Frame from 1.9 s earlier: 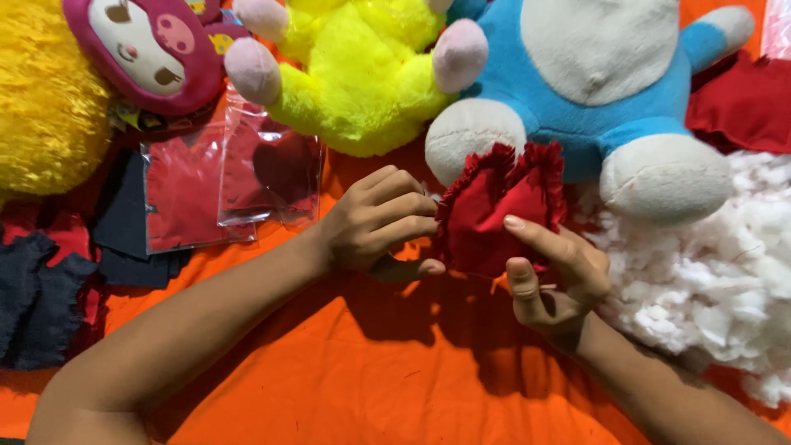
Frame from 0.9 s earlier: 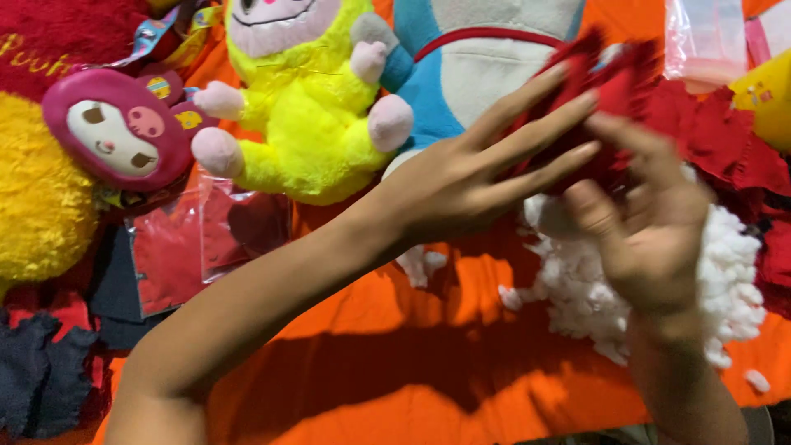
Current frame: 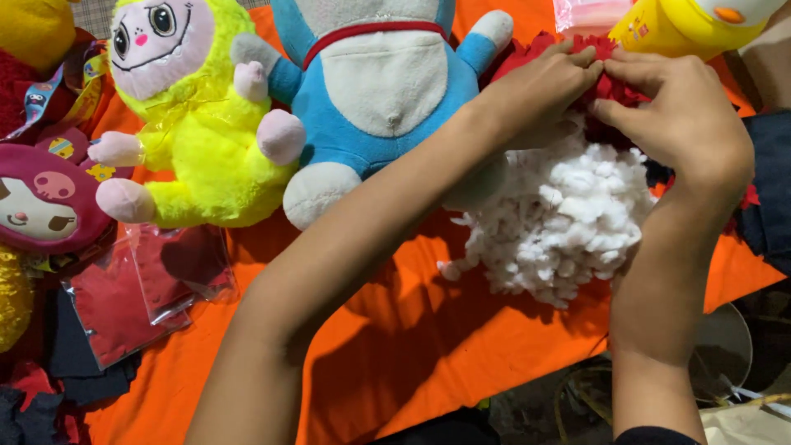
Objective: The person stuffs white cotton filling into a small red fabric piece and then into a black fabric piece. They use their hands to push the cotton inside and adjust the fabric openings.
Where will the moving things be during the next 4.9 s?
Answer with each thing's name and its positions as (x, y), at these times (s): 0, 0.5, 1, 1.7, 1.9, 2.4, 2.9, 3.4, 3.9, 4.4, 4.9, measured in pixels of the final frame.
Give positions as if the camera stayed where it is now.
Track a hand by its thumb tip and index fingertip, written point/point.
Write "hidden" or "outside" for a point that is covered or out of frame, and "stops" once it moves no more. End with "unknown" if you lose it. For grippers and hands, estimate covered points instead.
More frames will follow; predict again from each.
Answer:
red stuffed fabric pouch: (608, 82) (578, 81) stops
black fabric pouch: hidden hidden hidden (72, 346) (72, 346) (72, 346) (72, 346) (74, 364) (10, 401) (253, 326) (292, 287)
left hand: (576, 124)/(599, 81) (528, 121)/(533, 94) (320, 257)/(333, 224) (303, 304)/(292, 254) (300, 301)/(288, 254) (105, 279)/(107, 275) outside (24, 399)/(6, 382) outside (223, 323)/(205, 294) (271, 270)/(249, 263)
right hand: (597, 106)/(598, 63) (586, 93)/(637, 31) (345, 322)/(331, 255) (312, 343)/(294, 280) (305, 347)/(291, 281) (181, 362)/(121, 305) (72, 389)/(38, 370) (95, 353)/(69, 351) (33, 393)/outside (214, 319)/(212, 329) (281, 314)/(280, 293)

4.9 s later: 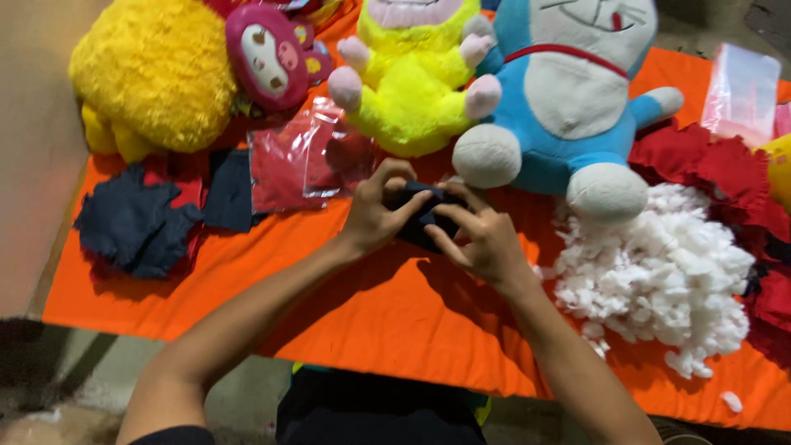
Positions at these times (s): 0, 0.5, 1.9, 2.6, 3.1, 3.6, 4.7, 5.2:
black fabric pouch: (426, 215) (430, 210) (434, 215) (422, 197) (418, 197) (428, 216) (442, 219) (452, 215)
small white cotton tuft: hidden hidden hidden hidden (457, 208) (468, 216) (436, 223) hidden
left hand: (424, 193)/(414, 178) (409, 215)/(426, 213) (420, 212)/(408, 216) (400, 203)/(398, 197) (394, 195)/(400, 190) (404, 211)/(409, 207) (428, 240)/(432, 219) (430, 228)/(456, 211)
right hand: (427, 224)/(433, 209) (441, 222)/(436, 216) (430, 229)/(444, 231) (452, 217)/(444, 202) (461, 235)/(456, 206) (462, 212)/(467, 217) (446, 229)/(440, 223) (434, 248)/(439, 246)

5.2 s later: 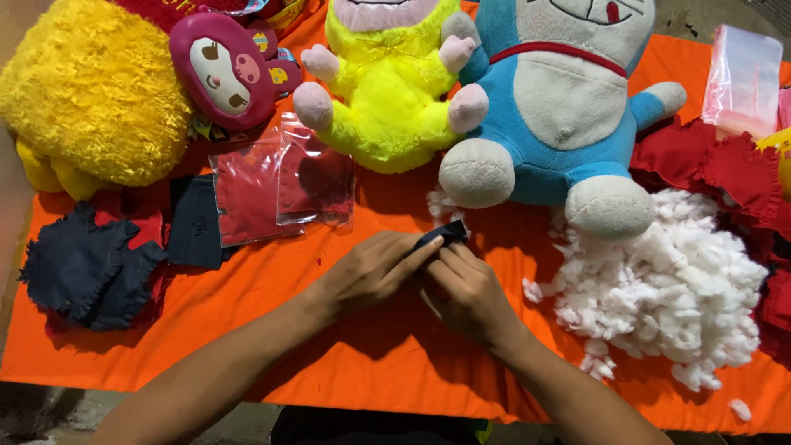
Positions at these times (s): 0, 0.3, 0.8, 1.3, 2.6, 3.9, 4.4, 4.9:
black fabric pouch: (440, 237) (441, 243) (417, 226) (398, 214) (419, 257) (428, 238) stops
white cotton wad: (447, 213) (447, 213) (447, 213) (442, 214) (405, 242) (381, 281) (384, 259) (371, 264)
left hand: (416, 262)/(443, 242) (417, 265)/(448, 244) (403, 239)/(419, 208) (386, 231)/(394, 196) (408, 250)/(409, 245) (411, 264)/(419, 253) (425, 279)/(409, 252) (411, 247)/(408, 235)
right hand: (423, 274)/(428, 271) (423, 278)/(434, 281) (426, 270)/(419, 251) (450, 224)/(443, 211) (461, 242)/(461, 242) (446, 257)/(428, 249) (432, 254)/(433, 241) (445, 271)/(437, 267)

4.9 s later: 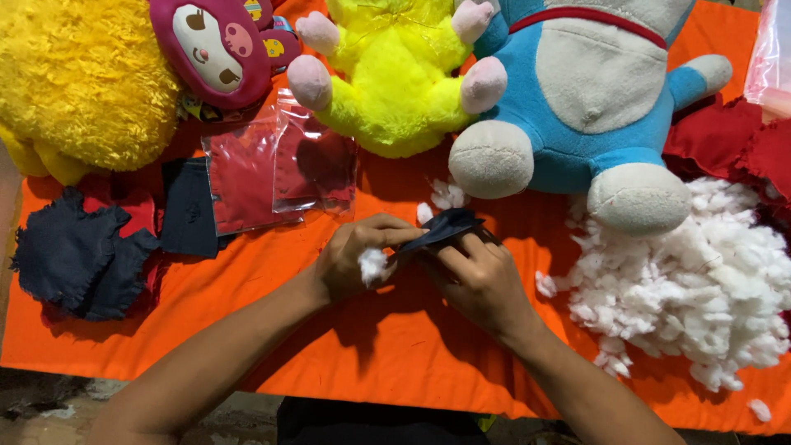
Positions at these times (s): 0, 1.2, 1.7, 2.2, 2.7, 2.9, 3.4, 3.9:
white cotton wad: (372, 265) (365, 261) (364, 261) (370, 263) (421, 288) (437, 269) (377, 248) (382, 266)
left hand: (417, 242)/(414, 230) (415, 241)/(386, 245) (410, 233)/(391, 244) (412, 238)/(390, 245) (428, 268)/(419, 260) (422, 259)/(410, 250) (414, 233)/(389, 243) (412, 247)/(391, 251)
right hand: (453, 264)/(445, 260) (450, 259)/(460, 260) (443, 271)/(468, 279) (424, 281)/(442, 260) (433, 287)/(421, 282) (445, 288)/(448, 270) (447, 251)/(445, 251) (463, 249)/(448, 241)

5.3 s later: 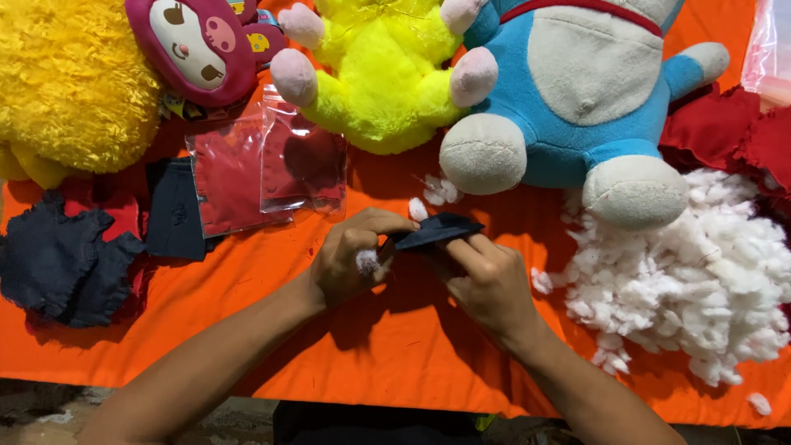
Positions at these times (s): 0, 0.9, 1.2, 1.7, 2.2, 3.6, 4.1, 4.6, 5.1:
black fabric pouch: (438, 232) (437, 239) (439, 240) (435, 243) (440, 241) (454, 255) (432, 225) stops
white cotton wad: (367, 263) (368, 268) (369, 272) (365, 275) (366, 279) hidden (417, 277) hidden hidden
left hand: (400, 237)/(382, 252) (410, 250)/(382, 255) (414, 246)/(385, 252) (409, 242)/(385, 254) (412, 245)/(388, 258) (425, 291)/(423, 276) (410, 239)/(409, 214) (417, 243)/(422, 227) (411, 237)/(420, 228)
right hand: (465, 271)/(453, 259) (461, 268)/(461, 281) (469, 269)/(468, 285) (456, 264)/(449, 277) (462, 272)/(455, 281) (428, 294)/(413, 292) (422, 274)/(410, 273) (431, 254)/(426, 249) (457, 263)/(430, 249)

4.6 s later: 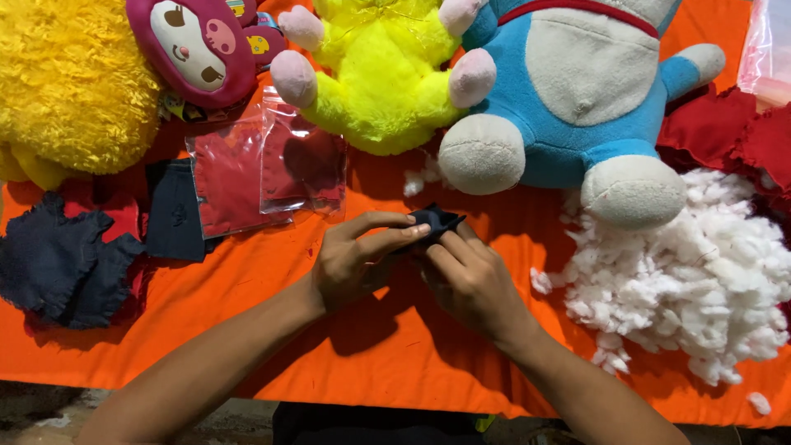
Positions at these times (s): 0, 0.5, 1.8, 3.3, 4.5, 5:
black fabric pouch: (430, 227) (432, 228) (438, 238) (431, 236) (399, 209) (393, 200)
left hand: (416, 244)/(421, 228) (410, 238)/(419, 229) (405, 242)/(427, 212) (390, 270)/(418, 204) (393, 228)/(395, 200) (386, 214)/(387, 190)
right hand: (430, 255)/(425, 250) (456, 264)/(429, 250) (431, 263)/(447, 274) (440, 268)/(433, 266) (449, 237)/(443, 200) (436, 236)/(443, 230)

